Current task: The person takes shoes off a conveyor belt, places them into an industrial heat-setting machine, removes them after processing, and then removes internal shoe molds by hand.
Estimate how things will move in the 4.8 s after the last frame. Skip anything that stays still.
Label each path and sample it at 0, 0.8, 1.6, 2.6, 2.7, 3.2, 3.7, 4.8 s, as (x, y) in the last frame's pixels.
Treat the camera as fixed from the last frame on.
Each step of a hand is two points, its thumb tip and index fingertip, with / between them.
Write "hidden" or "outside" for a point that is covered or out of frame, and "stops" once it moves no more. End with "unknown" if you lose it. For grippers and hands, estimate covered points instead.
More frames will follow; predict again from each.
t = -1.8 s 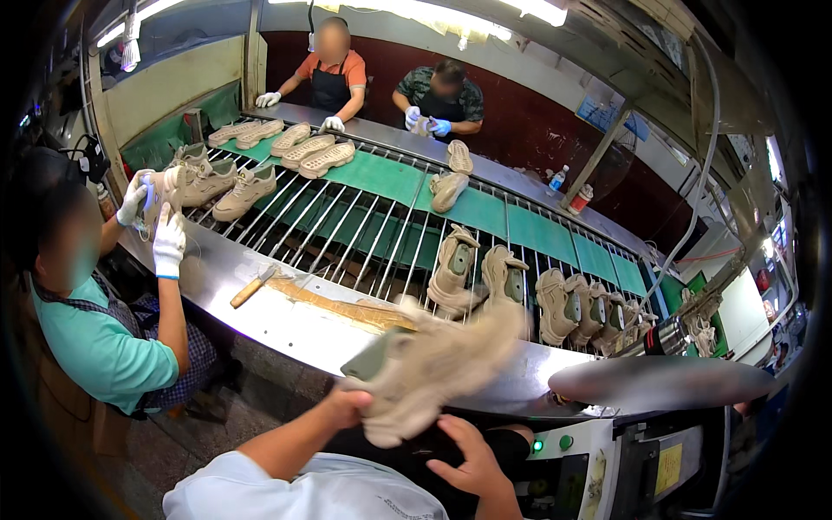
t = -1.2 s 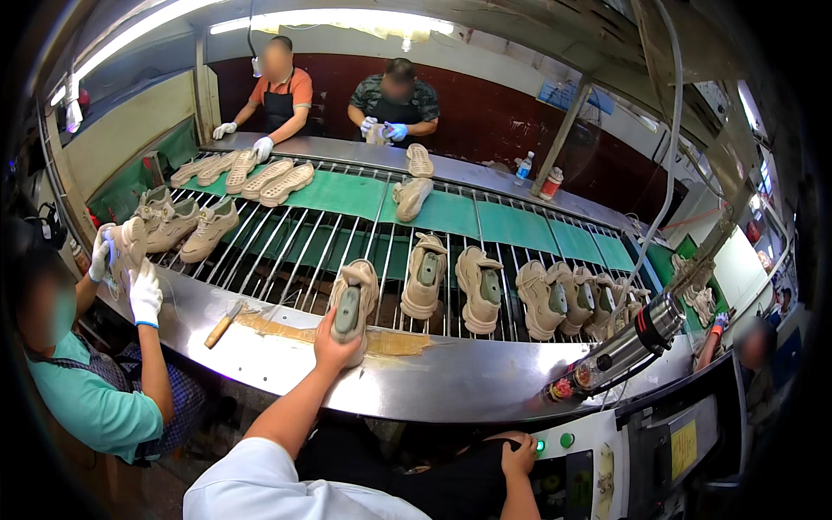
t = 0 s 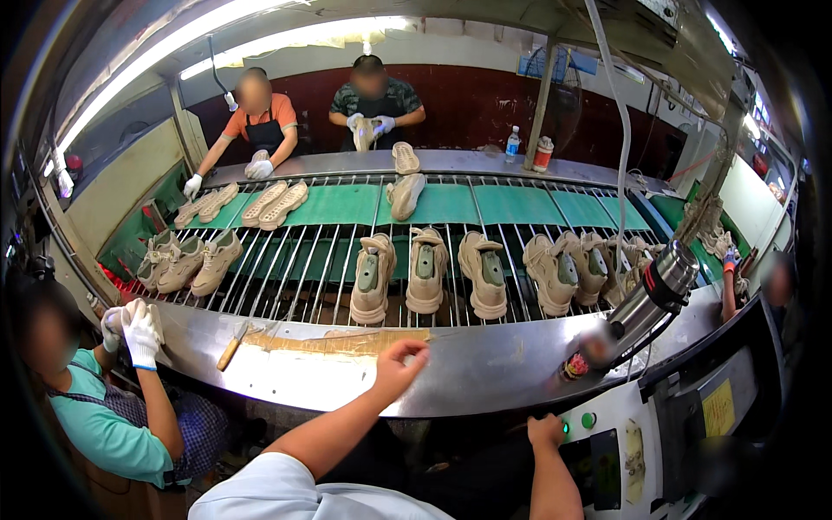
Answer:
left hand: (420, 357)/(419, 353) outside outside outside outside unknown

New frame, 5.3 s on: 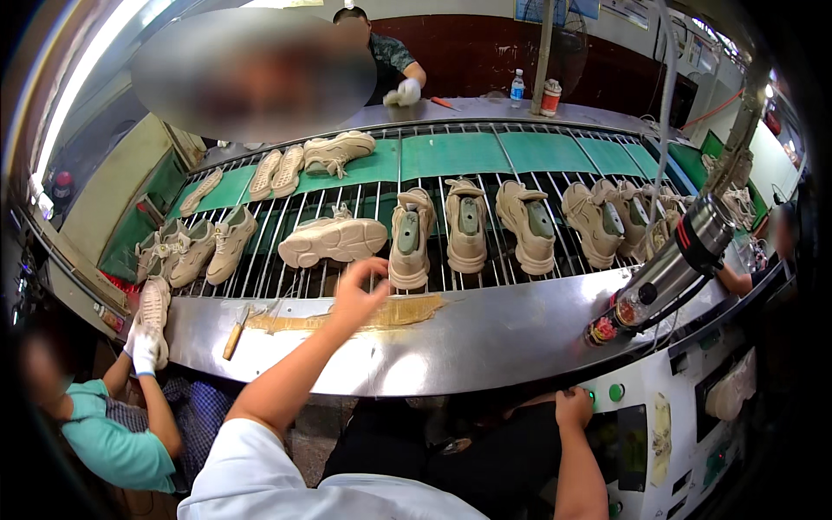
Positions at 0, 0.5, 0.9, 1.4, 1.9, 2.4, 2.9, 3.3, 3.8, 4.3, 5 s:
beige sneaker with fluff on its laces: (333, 240) (341, 244) (349, 240) (483, 398) hidden hidden hidden hidden hidden hidden hidden
left hand: (388, 292)/(376, 279) (311, 267)/(304, 236) (312, 268)/(306, 227) (415, 424)/(461, 420) (547, 482)/(548, 482) (543, 473)/(543, 470) stops
right hand: (563, 394)/(572, 393) (560, 399)/(568, 397) (551, 397)/(555, 395) (528, 466)/(553, 424) outside unknown

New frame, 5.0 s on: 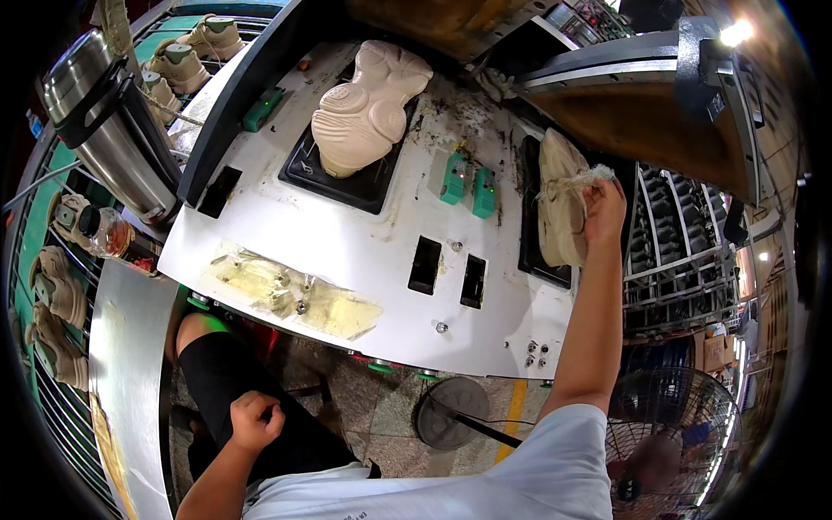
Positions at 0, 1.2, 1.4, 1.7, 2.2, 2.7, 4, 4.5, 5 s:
beige sneaker with green last: (368, 108) (368, 108) (368, 108) (368, 108) (368, 108) (368, 108) (368, 108) (396, 99) (425, 85)
left hand: (276, 407)/(275, 406) (277, 403)/(276, 403) (275, 402)/(274, 402) (275, 404)/(274, 403) (277, 397)/(276, 394) (282, 400)/(280, 396) (407, 384)/(405, 382) (140, 416)/(145, 415) (153, 416)/(158, 418)
right hand: (599, 178)/(600, 175) (615, 195)/(615, 189) (612, 216)/(613, 210) (588, 315)/(591, 312) (499, 208)/(502, 187) (541, 293)/(541, 285) (509, 385)/(503, 387) (386, 106)/(429, 78) (377, 90)/(404, 70)

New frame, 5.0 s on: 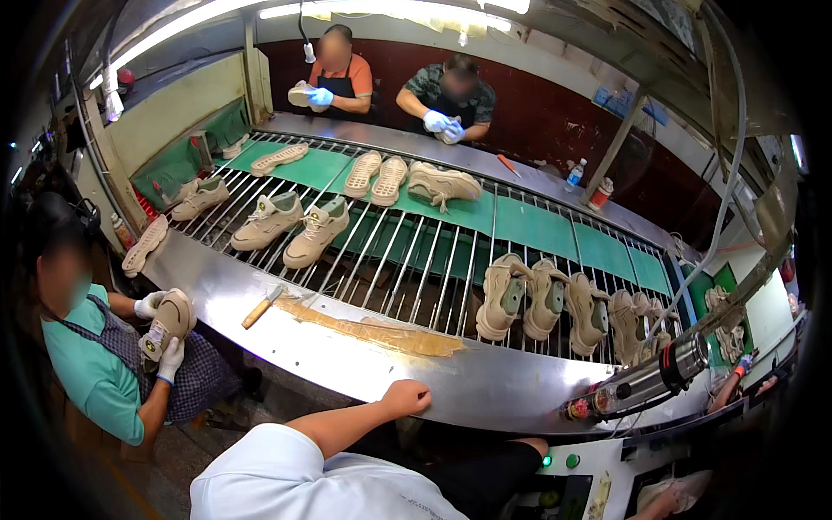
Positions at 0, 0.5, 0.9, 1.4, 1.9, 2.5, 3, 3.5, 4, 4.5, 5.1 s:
beige sneaker with green last: (676, 494) (628, 500) (426, 370) (446, 315) (463, 286) (474, 288) stops
beige sneaker with green last: (443, 183) (443, 183) (443, 183) (443, 183) (443, 183) (450, 183) (457, 182) (394, 319) (523, 467) (660, 512) (663, 487)
left hand: (429, 396)/(423, 397) (482, 445)/(483, 412) (420, 398)/(403, 363) (450, 341)/(433, 309) (446, 323)/(446, 295) (461, 208)/(479, 182) (455, 195)/(460, 180) (362, 231)/(387, 243) (519, 403)/(525, 418) (464, 400)/(460, 400) (460, 405)/(456, 405)
right hand: (669, 478)/(682, 481) (601, 504)/(607, 504) (425, 420)/(426, 392) (486, 471)/(487, 461) (474, 443)/(475, 440) (487, 405)/(487, 405) (481, 403)/(484, 403) (457, 371)/(431, 360) (531, 486)/(518, 452) (664, 512)/(678, 519) (674, 474)/(677, 488)

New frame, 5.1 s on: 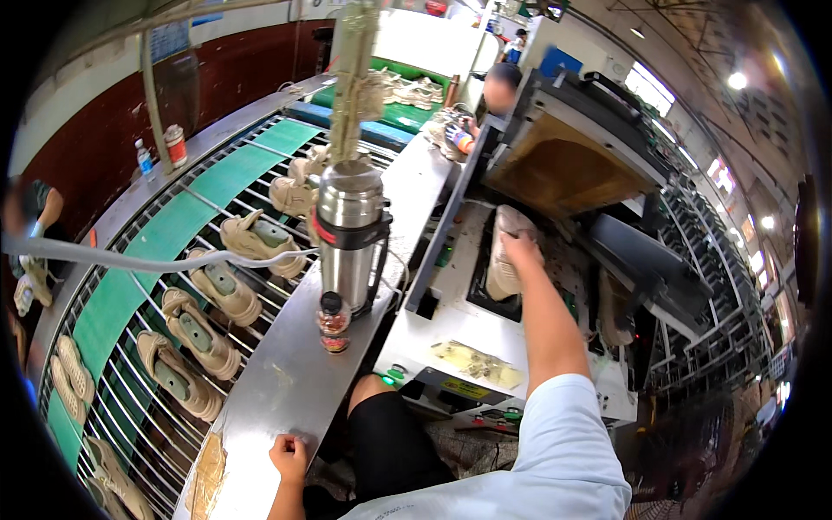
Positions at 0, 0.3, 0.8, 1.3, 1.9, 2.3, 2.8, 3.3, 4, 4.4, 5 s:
beige sneaker with fluff on its laces: (615, 309) (615, 309) (609, 304) (641, 309) (604, 417) (468, 505) outside outside outside (384, 512) (382, 519)
left hand: (296, 440)/(295, 443) (301, 416)/(293, 406) (329, 398)/(348, 398) (296, 435)/(310, 432) (461, 496)/(472, 483) outside/(365, 517) outside outside outside/(306, 513) outside outside
right hand: (504, 235)/(523, 233) (503, 325)/(516, 303) (603, 311)/(627, 294) (616, 335)/(647, 328) (568, 450)/(575, 414) (479, 505)/(443, 473) outside/(380, 510) (436, 511)/(375, 494) (420, 500)/(362, 495) (409, 498)/(359, 485) (407, 491)/(364, 483)

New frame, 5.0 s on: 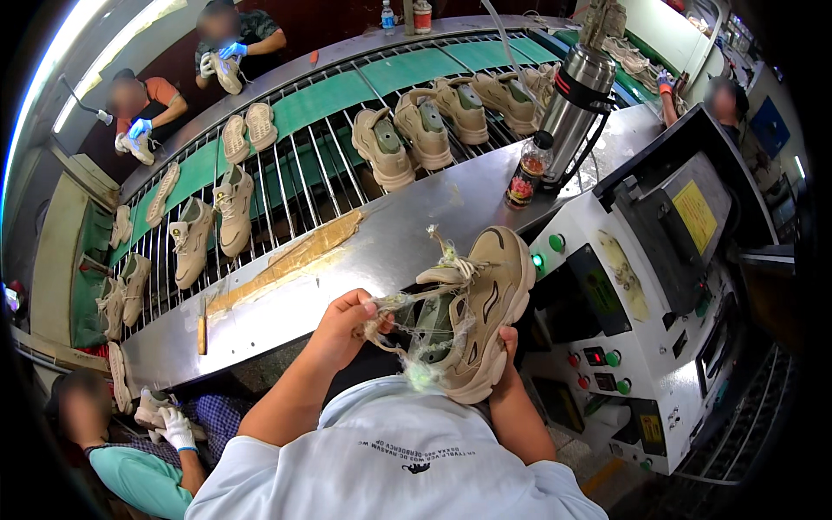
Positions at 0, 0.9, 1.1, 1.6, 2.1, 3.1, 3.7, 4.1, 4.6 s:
beige sneaker with fluff on its laces: (474, 315) (292, 272) (294, 248) (311, 177) (314, 178) (328, 170) stops
black smartphone: hidden hidden hidden hidden hidden hidden hidden (508, 334) (449, 345)
left hand: (368, 303)/(369, 308) (319, 309)/(280, 287) (325, 284)/(285, 264) (333, 192)/(306, 178) (325, 196)/(298, 181) (362, 245)/(353, 228) (361, 245)/(351, 228) (493, 294)/(507, 285) (439, 287)/(466, 291)
right hand: (503, 328)/(472, 301) (357, 321)/(348, 307) (460, 315)/(455, 300) (491, 352)/(495, 338) (490, 336)/(491, 333) (544, 294)/(555, 303) (545, 320)/(544, 319) (514, 370)/(506, 350) (479, 331)/(429, 342)

